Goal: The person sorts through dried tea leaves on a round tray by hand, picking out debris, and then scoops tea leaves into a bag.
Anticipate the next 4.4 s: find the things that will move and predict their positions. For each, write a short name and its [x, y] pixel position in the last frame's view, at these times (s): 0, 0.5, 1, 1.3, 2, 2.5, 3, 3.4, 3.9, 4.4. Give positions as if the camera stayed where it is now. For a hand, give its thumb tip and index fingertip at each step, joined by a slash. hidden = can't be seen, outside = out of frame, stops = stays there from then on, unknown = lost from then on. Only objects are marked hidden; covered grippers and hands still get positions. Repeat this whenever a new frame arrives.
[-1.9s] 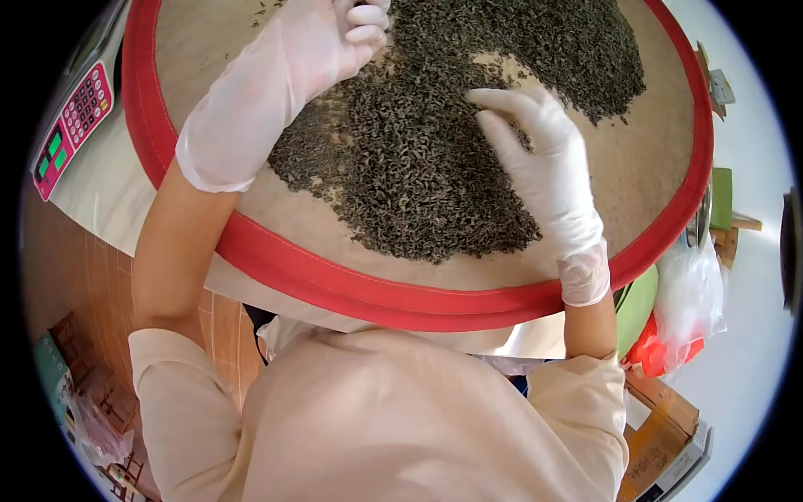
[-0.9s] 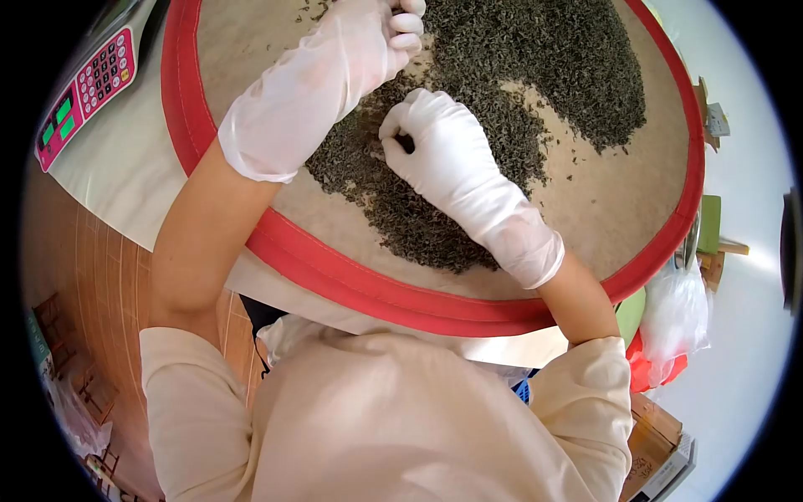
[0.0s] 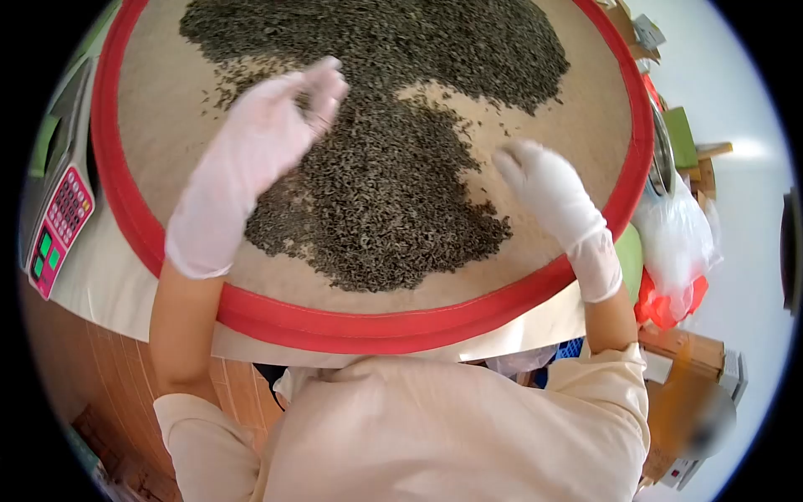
small pile of dried tea leaves: [383, 195] [353, 209] [337, 205] [331, 205] [329, 194] [358, 183] [356, 198] [349, 196] stops
bunch of tea stems and debris: [305, 103] [249, 75] [243, 77] [250, 82] [253, 81] [250, 81] hidden hidden hidden hidden
left hand: [306, 76]/[328, 67] [237, 63]/[257, 37] [228, 65]/[244, 41] [244, 67]/[263, 41] [249, 68]/[259, 44] stops
right hand: [500, 159]/[506, 153] [441, 170]/[422, 149] [403, 185]/[395, 154] [373, 165]/[357, 162] [377, 185]/[356, 133] [449, 113]/[438, 85] [425, 174]/[415, 163] [408, 203]/[388, 201] [395, 215]/[394, 202] [391, 205]/[395, 207]

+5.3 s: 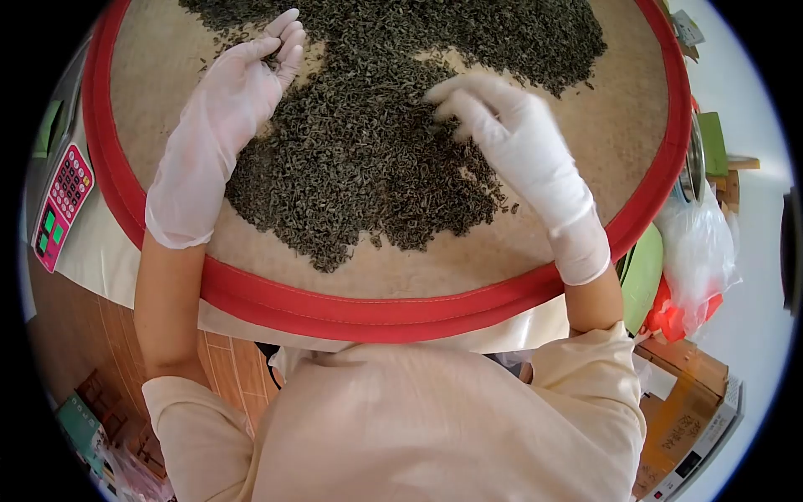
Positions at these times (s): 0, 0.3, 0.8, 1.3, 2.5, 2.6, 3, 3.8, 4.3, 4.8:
small pile of dried tea leaves: [364, 163] [365, 167] [355, 172] [343, 172] [365, 168] [364, 167] [359, 182] [350, 156] [324, 192] [330, 192]
bunch of tea stems and debris: [272, 60] [271, 58] [264, 53] [259, 53] [262, 52] [261, 54] [258, 50] [263, 51] [274, 52] [272, 51]
left hand: [270, 41]/[292, 17] [270, 39]/[289, 17] [254, 40]/[278, 14] [260, 37]/[275, 10] [252, 36]/[270, 13] [251, 37]/[271, 13] [255, 35]/[274, 9] [259, 36]/[273, 12] [272, 37]/[285, 13] [270, 36]/[284, 15]
right hand: [452, 104]/[444, 104] [444, 114]/[407, 99] [457, 124]/[451, 114] [385, 132]/[376, 110] [452, 129]/[455, 135] [495, 116]/[509, 127] [419, 156]/[413, 175] [326, 276]/[315, 258] [330, 173]/[335, 162] [379, 102]/[355, 118]

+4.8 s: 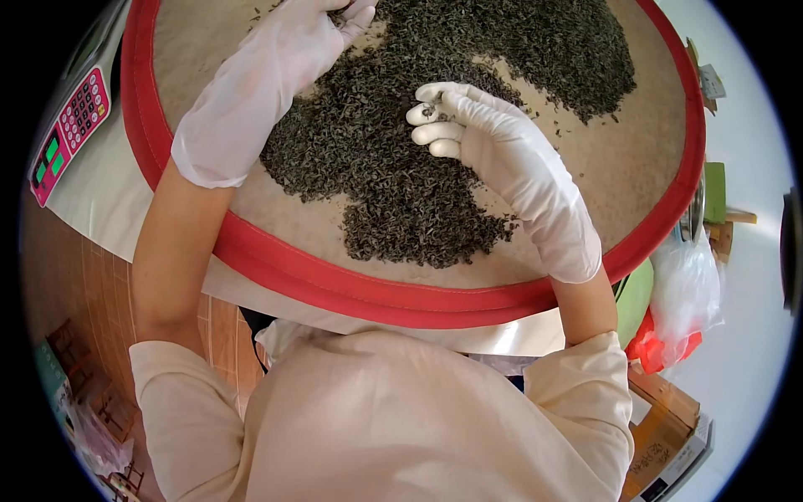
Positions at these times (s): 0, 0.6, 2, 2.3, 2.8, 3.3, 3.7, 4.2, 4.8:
small pile of dried tea leaves: [389, 163] [403, 162] [390, 170] [388, 164] [399, 163] [399, 163] [398, 159] [381, 178] [405, 167]
bunch of tea stems and debris: [338, 16] [335, 16] [337, 14] [336, 15] [335, 17] [334, 17] [337, 15] [328, 11] [321, 10]
left hand: [342, 2]/outside [336, 2]/outside [338, 0]/outside outside [332, 3]/outside outside [338, 3]/outside outside outside
right hand: [452, 90]/[422, 99] [461, 90]/[433, 87] [390, 150]/[399, 129] [392, 147]/[400, 137] [452, 89]/[430, 114] [450, 117]/[439, 114] [450, 99]/[468, 72] [327, 181]/[320, 134] [508, 92]/[494, 68]

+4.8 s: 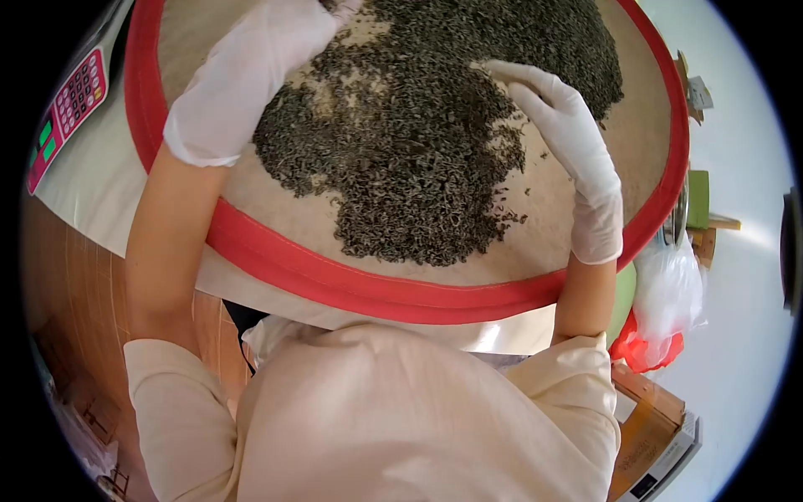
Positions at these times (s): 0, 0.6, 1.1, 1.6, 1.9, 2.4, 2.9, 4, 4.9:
small pile of dried tea leaves: [408, 163] [436, 168] [440, 173] [440, 173] [440, 173] [413, 179] [411, 186] [429, 164] [408, 175]
bunch of tea stems and debris: [329, 7] [323, 5] [334, 13] [420, 91] [414, 73] [381, 40] [379, 32] outside outside
left hand: outside outside outside [428, 45]/[461, 82] [431, 39]/[455, 62] [384, 16]/[405, 19] [383, 9]/[409, 13] outside outside
right hand: [507, 97]/[493, 74] [476, 107]/[459, 97] [475, 93]/[474, 88] [477, 74]/[457, 74] [501, 87]/[491, 79] [449, 139]/[435, 129] [430, 110]/[400, 121] [501, 69]/[484, 54] [431, 167]/[433, 150]

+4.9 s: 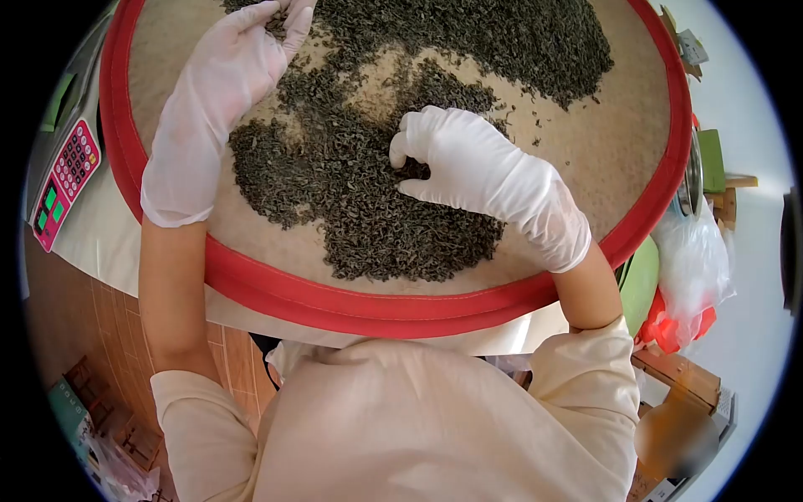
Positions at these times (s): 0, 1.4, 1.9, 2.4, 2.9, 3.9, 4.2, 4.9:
small pile of dried tea leaves: [376, 195] [416, 188] [406, 191] [387, 193] [379, 189] [364, 203] [373, 204] [383, 206]
bunch of tea stems and debris: [277, 25] [371, 95] [316, 51] [307, 43] [304, 40] [245, 20] [248, 24] [264, 35]
left hand: [274, 4]/outside [372, 60]/[408, 71] [307, 26]/[348, 14] [296, 19]/[337, 5] [292, 18]/[328, 5] [222, 11]/outside [234, 9]/outside [252, 13]/outside
right hand: [405, 180]/[405, 162] [493, 118]/[483, 113] [444, 135]/[408, 121] [458, 132]/[453, 141] [436, 121]/[408, 112] [341, 161]/[323, 138] [453, 152]/[406, 124] [450, 171]/[410, 176]

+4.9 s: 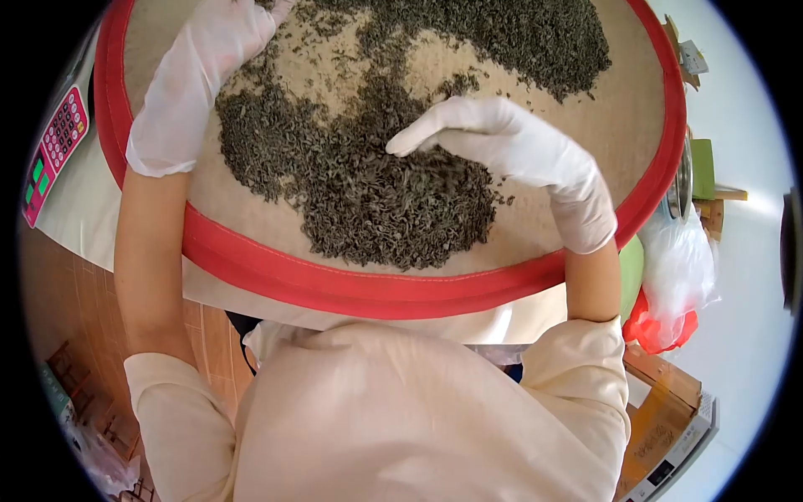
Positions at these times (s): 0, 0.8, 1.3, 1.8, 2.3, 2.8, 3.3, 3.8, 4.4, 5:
small pile of dried tea leaves: [370, 182] [352, 159] [359, 167] [361, 170] [361, 178] [361, 178] [361, 178] [361, 178] [361, 178] [314, 160]
bunch of tea stems and debris: [265, 4] [272, 2] [274, 1] [271, 0] [269, 0] outside hidden hidden hidden hidden
left hand: outside outside outside outside outside outside [728, 132]/[713, 156] [761, 272]/[750, 236] [666, 295]/[643, 242] unknown
right hand: [443, 146]/[402, 147] [385, 241]/[367, 243] [473, 132]/[480, 154] [455, 106]/[443, 117] [525, 72]/[508, 55] [674, 227]/[671, 190] [729, 286]/[729, 253] [733, 294]/[761, 239] [739, 255]/[752, 182] [371, 131]/[395, 81]

